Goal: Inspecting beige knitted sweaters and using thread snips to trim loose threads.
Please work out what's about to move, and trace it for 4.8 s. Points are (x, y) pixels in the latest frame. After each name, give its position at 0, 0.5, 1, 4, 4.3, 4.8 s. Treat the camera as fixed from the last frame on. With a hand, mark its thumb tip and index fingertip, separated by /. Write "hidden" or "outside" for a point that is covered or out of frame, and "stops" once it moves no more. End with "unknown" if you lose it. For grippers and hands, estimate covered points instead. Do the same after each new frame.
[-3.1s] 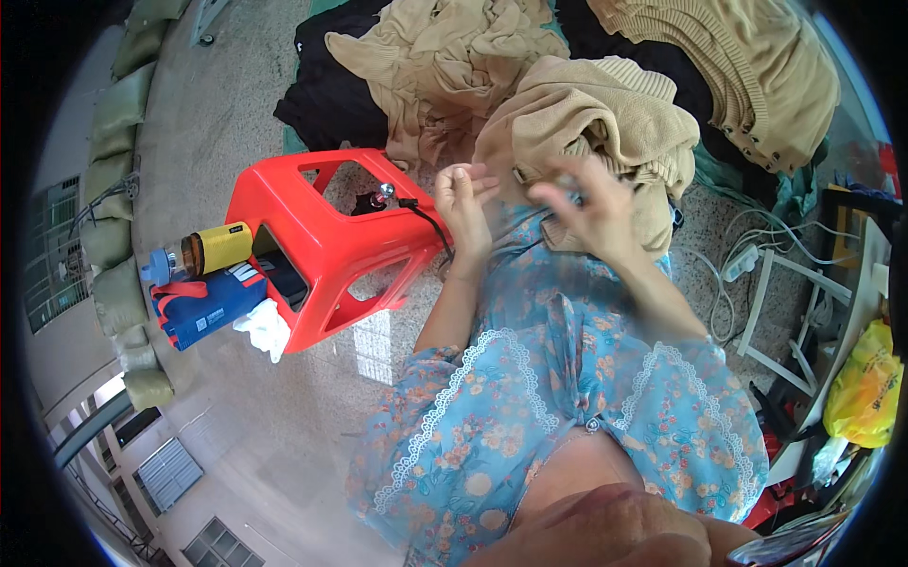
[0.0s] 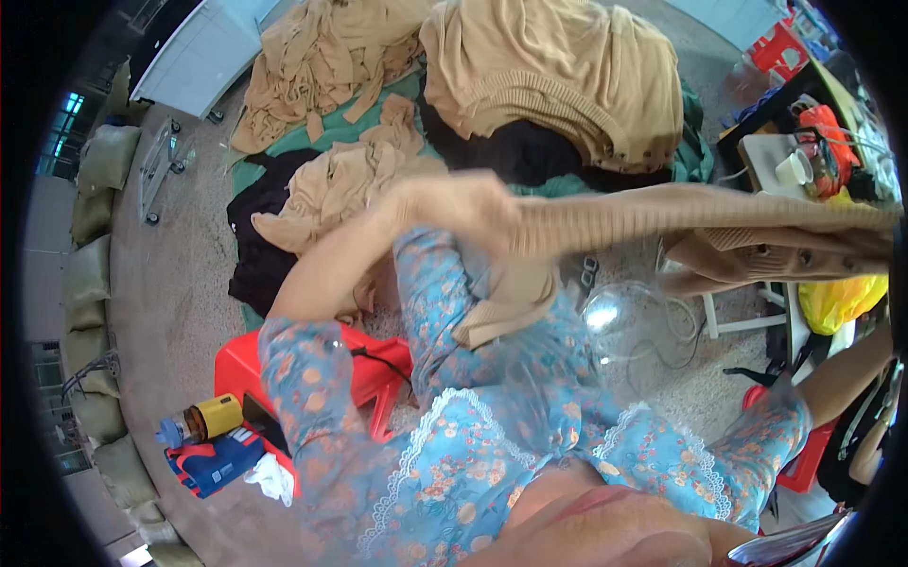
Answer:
beige knitted sweater: (653, 227) (656, 112) outside hidden (567, 167) (567, 167)
beige knitted sweater: hidden hidden hidden (381, 238) (453, 280) (472, 273)
metal thread snips: hidden hidden hidden hidden (556, 192) (597, 238)
left hand: (502, 259)/(519, 252) outside outside unknown

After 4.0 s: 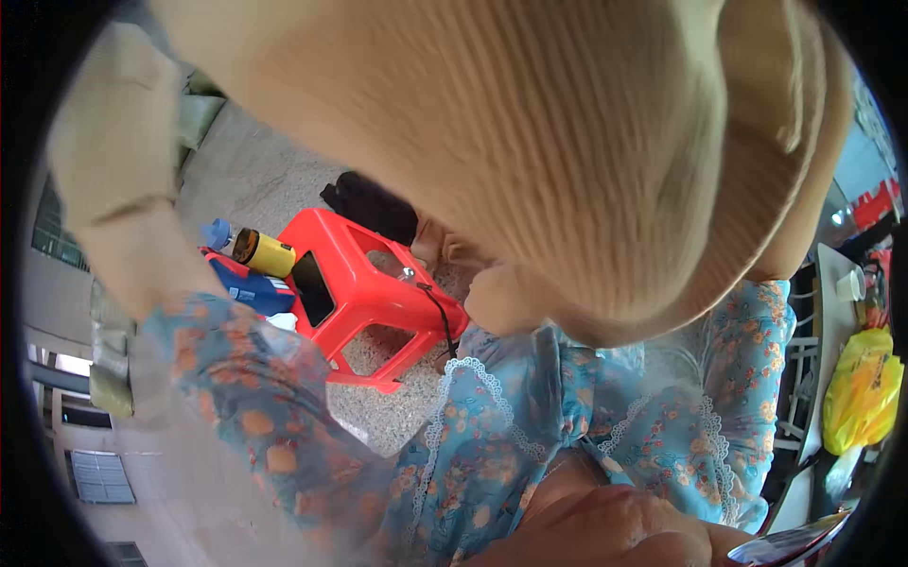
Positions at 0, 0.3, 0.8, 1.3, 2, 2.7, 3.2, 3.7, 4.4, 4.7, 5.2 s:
beige knitted sweater: (525, 156) (544, 248) (563, 248) (560, 247) (557, 251) (572, 244) (564, 249) (573, 260) (567, 260) (578, 268) (566, 250)
metal thread snips: hidden (654, 211) (671, 273) (669, 287) (646, 260) (686, 262) (636, 298) (675, 293) (666, 306) (669, 318) (682, 305)
left hand: outside (432, 150)/(423, 135) (611, 284)/(610, 274) (606, 276)/(609, 262) (610, 250)/(608, 225) (637, 268)/(641, 254) (625, 257)/(627, 261) (603, 240)/(600, 232) (597, 256)/(602, 237) (555, 213)/(560, 202) (615, 288)/(611, 272)
right hand: outside (639, 202)/(639, 212) (649, 263)/(647, 262) (653, 275)/(648, 277) (628, 250)/(638, 240) (662, 256)/(659, 258) (648, 277)/(623, 299) (691, 288)/(661, 289) (641, 301)/(640, 305) (655, 308)/(657, 316) (667, 294)/(667, 297)

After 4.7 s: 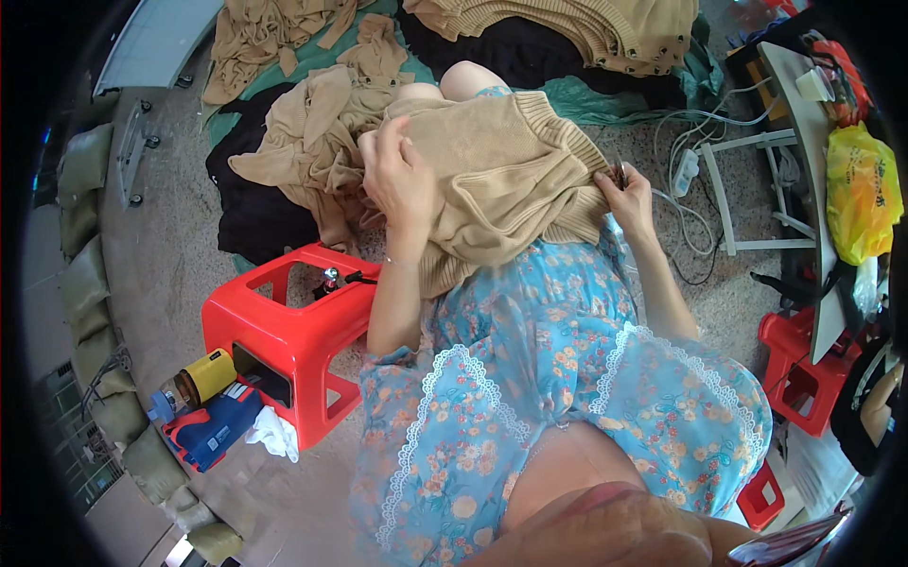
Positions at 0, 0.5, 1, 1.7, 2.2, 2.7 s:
beige knitted sweater: (490, 177) (466, 161) (457, 154) (490, 181) (496, 194) (489, 172)
metal thread snips: (620, 176) (630, 160) (606, 157) (552, 171) (584, 141) (608, 118)
left hand: (426, 139)/(426, 123) (543, 175)/(530, 158) (538, 163)/(522, 147) (476, 111)/(470, 99) (512, 67)/(509, 46) (463, 137)/(456, 107)
right hand: (599, 172)/(605, 179) (606, 156)/(607, 156) (582, 151)/(580, 152) (524, 169)/(532, 147) (505, 146)/(516, 113) (580, 111)/(581, 115)

